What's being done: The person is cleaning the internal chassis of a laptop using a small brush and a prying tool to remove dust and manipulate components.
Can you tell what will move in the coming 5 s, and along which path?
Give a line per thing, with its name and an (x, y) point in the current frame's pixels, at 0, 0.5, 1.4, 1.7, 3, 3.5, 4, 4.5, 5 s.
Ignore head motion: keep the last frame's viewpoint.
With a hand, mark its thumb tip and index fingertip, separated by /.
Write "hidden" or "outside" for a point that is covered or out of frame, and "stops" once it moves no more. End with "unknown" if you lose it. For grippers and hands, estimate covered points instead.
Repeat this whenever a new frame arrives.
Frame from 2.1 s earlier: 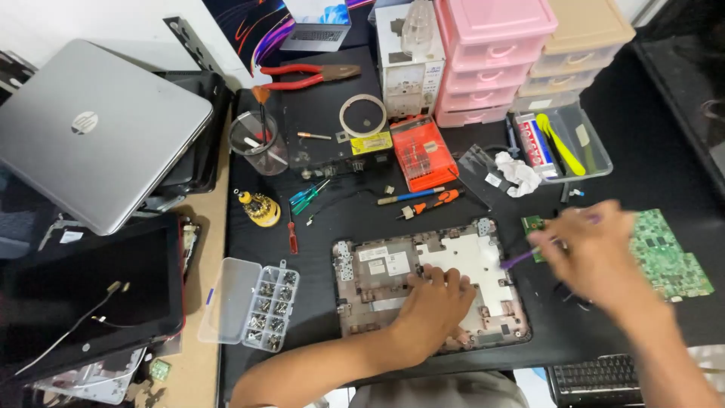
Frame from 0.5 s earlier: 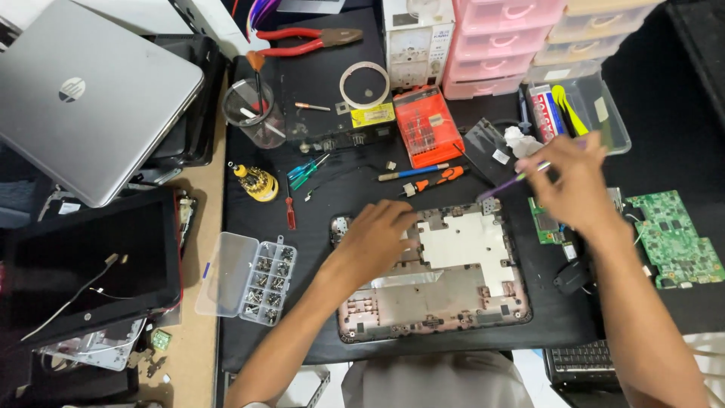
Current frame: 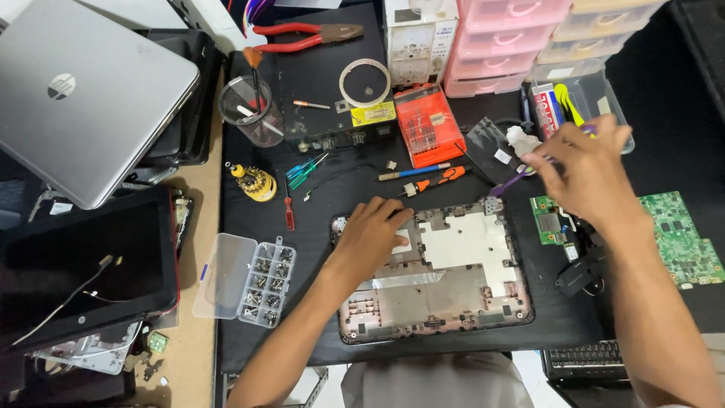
purple toothbrush: (542, 162) (527, 167) (551, 171) (506, 164) (547, 180) (514, 200) (504, 169) (451, 194) (428, 199)
left hand: (401, 239)/(409, 211) (400, 238)/(410, 212) (401, 239)/(410, 212) (401, 238)/(412, 211) (403, 240)/(410, 212) (403, 239)/(412, 211) (369, 225)/(373, 215) (371, 222)/(374, 223) (360, 226)/(374, 222)
right hand: (523, 163)/(535, 157) (510, 174)/(512, 160) (536, 170)/(541, 173) (498, 165)/(496, 161) (537, 185)/(534, 175) (505, 201)/(511, 204) (498, 165)/(493, 164) (444, 198)/(447, 200) (417, 213)/(425, 209)

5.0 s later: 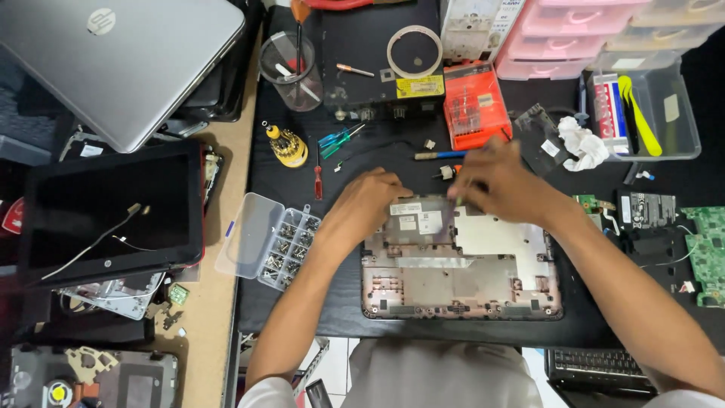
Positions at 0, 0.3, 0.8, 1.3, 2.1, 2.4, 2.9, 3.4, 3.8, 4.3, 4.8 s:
purple toothbrush: (466, 184) (450, 191) (448, 168) (396, 204) (403, 157) (398, 157) (404, 152) (413, 167) (409, 160) (404, 170) (395, 228)
left hand: (391, 205)/(405, 202) (365, 206)/(386, 189) (365, 198)/(379, 184) (373, 190)/(378, 194) (364, 191)/(370, 191) (365, 190)/(369, 191) (363, 189)/(366, 187) (366, 191)/(370, 189) stops
right hand: (452, 197)/(461, 194) (434, 195)/(446, 191) (438, 170)/(441, 169) (383, 208)/(395, 204) (391, 160)/(405, 156) (383, 164)/(399, 156) (393, 152)/(407, 151) (401, 166)/(412, 166) (400, 156)/(411, 158) (391, 173)/(404, 174) (385, 235)/(391, 231)

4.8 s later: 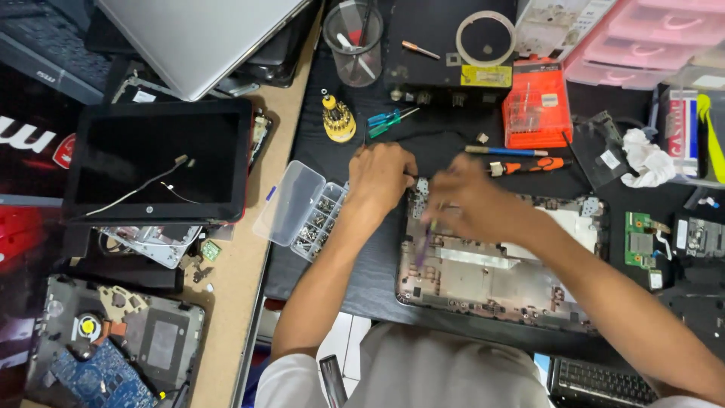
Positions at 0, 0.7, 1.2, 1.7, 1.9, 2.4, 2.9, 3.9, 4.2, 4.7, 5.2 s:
purple toothbrush: (437, 215) (509, 237) (551, 291) (623, 319) (627, 341) (621, 337) (651, 348) (687, 349) (707, 336) (692, 328) (686, 333)
left hand: (409, 180)/(413, 178) (416, 210)/(422, 196) (446, 319)/(460, 251) (444, 316)/(456, 236) (447, 316)/(459, 239) (436, 316)/(453, 238) (448, 320)/(460, 239) (448, 321)/(459, 240) (448, 320)/(460, 240) (451, 320)/(462, 240) (456, 321)/(463, 239)
right hand: (426, 221)/(432, 218) (499, 228)/(512, 237) (538, 280)/(535, 279) (609, 309)/(612, 317) (616, 333)/(612, 333) (610, 328)/(616, 329) (640, 335)/(646, 346) (668, 338)/(677, 346) (690, 332)/(687, 331) (671, 328)/(668, 319) (675, 333)/(665, 323)

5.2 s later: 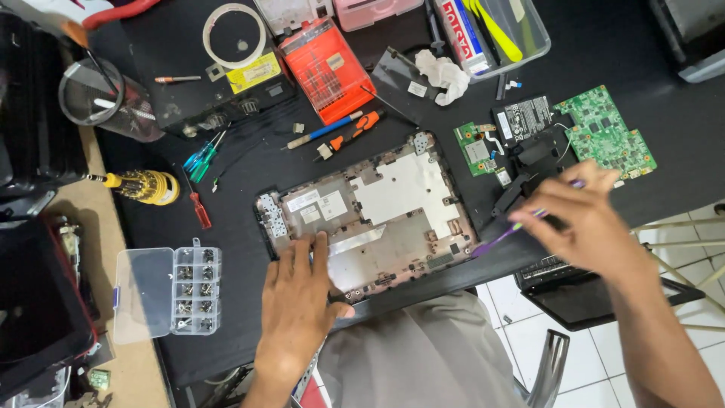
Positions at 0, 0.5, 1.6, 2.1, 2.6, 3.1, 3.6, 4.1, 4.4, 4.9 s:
purple toothbrush: (527, 220) (533, 216) (525, 220) (591, 179) (348, 310) (345, 331) (329, 334) (340, 333) (336, 334) (356, 329)
laptop bottom chassis: (367, 221) (368, 219) (365, 221) (374, 227) (363, 229) (349, 235) (354, 232) stops
left hand: (358, 309)/(322, 235) (359, 306)/(322, 235) (357, 309)/(320, 236) (320, 331)/(315, 249) (288, 319)/(294, 293) (275, 309)/(284, 303) (269, 311)/(286, 300) (266, 315)/(286, 308) (273, 319)/(288, 314) (265, 321)/(287, 312)
right hand: (516, 227)/(512, 218) (519, 220)/(518, 214) (514, 230)/(515, 221) (607, 166)/(595, 176) (371, 303)/(346, 307) (359, 337)/(345, 329) (340, 337)/(322, 331) (349, 338)/(335, 329) (349, 337)/(330, 331) (370, 331)/(356, 324)

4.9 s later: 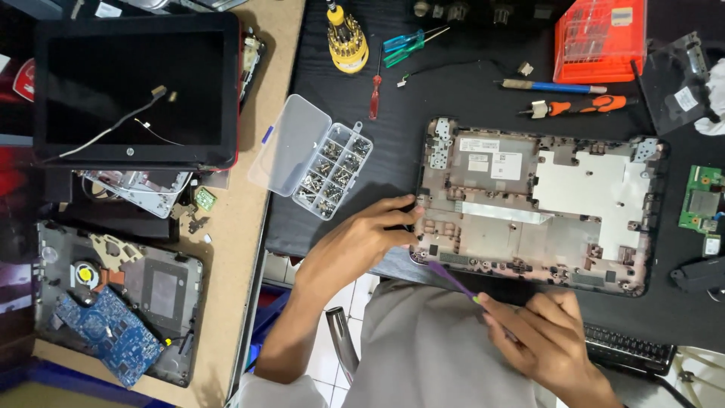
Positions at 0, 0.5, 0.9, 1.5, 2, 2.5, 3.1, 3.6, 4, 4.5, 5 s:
purple toothbrush: (480, 301) (460, 296) (544, 313) (719, 264) (680, 230) outside outside (720, 189) outside outside (617, 189)
laptop bottom chassis: (538, 206) (536, 205) (537, 206) (528, 209) (517, 228) (513, 228) (509, 228) (510, 229) (513, 230) (519, 227) (529, 228)
left hand: (385, 241)/(414, 246) (384, 240)/(416, 243) (378, 241)/(415, 246) (580, 175)/(602, 143) (574, 173)/(580, 167) (572, 167)/(568, 173) (567, 163)/(567, 170) (571, 166)/(568, 174) (574, 165)/(569, 175) (577, 169)/(582, 158) (437, 137)/(461, 132)
right hand: (492, 312)/(486, 298) (473, 309)/(464, 288) (556, 322)/(548, 299) outside/(723, 271) (686, 248)/(683, 229) outside outside outside/(689, 189) outside outside (626, 193)/(586, 186)

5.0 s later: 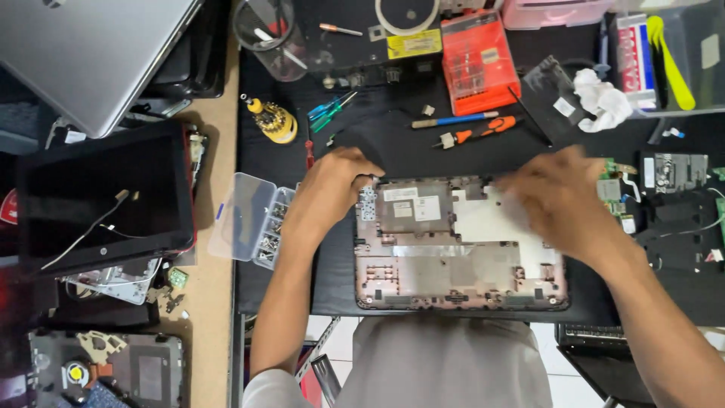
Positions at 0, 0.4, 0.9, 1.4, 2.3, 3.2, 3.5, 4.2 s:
purple toothbrush: (523, 193) (456, 183) (404, 197) (405, 242) (515, 292) (614, 272) (611, 257) (630, 277)
left hand: (362, 180)/(381, 173) (361, 174)/(376, 172) (361, 179)/(373, 183) (358, 181)/(374, 182) (342, 182)/(373, 169) (352, 172)/(377, 165) stops
right hand: (532, 195)/(498, 195) (461, 193)/(438, 186) (417, 200)/(402, 207) (416, 239)/(402, 247) (518, 291)/(501, 296) (607, 278)/(605, 269) (600, 264)/(601, 253) (616, 281)/(613, 274)

